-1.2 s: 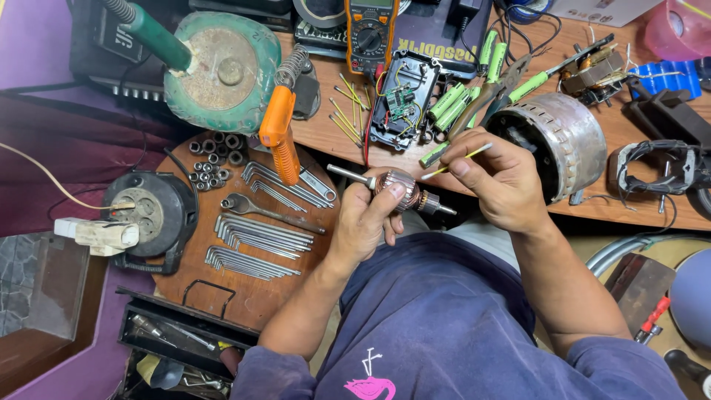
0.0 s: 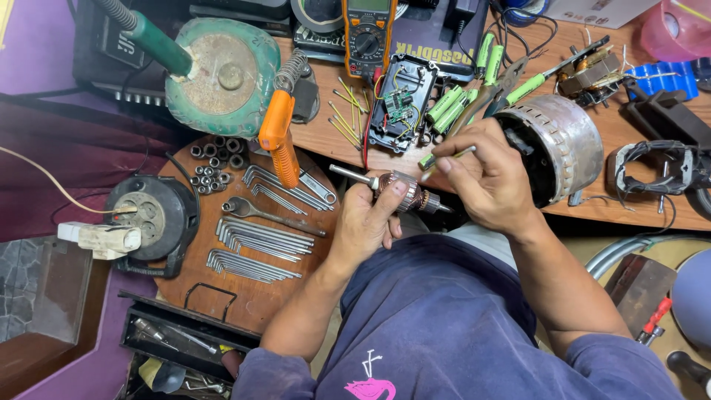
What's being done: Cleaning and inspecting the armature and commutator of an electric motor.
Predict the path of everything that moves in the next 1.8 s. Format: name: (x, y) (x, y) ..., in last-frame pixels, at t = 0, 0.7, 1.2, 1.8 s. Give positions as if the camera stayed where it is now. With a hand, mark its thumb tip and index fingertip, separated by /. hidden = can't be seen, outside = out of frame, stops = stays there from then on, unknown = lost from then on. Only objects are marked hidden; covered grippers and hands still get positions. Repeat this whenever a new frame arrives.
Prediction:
yellow cotton swab: (450, 161) (448, 181) (450, 157) (453, 155)
right hand: (443, 159)/(436, 148) (438, 179)/(432, 170) (440, 154)/(432, 146) (442, 153)/(435, 142)

